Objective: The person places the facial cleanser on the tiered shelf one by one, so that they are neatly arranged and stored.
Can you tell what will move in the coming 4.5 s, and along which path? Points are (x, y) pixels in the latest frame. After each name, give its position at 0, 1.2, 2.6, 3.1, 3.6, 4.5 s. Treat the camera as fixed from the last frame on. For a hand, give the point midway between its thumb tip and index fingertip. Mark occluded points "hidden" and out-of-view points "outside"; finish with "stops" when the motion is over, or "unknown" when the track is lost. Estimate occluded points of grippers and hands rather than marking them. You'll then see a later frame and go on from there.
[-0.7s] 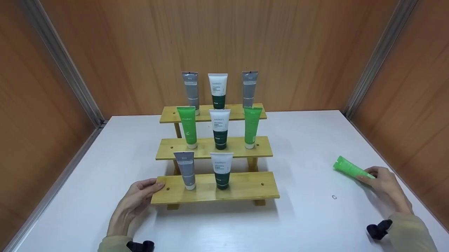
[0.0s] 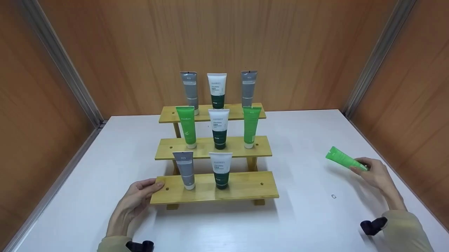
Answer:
green facial cleanser tube: (346, 160) (325, 150) (295, 154) (281, 156) (269, 160) (258, 163)
right hand: (349, 164) (325, 156) (290, 159) (275, 160) (263, 161) (250, 165)

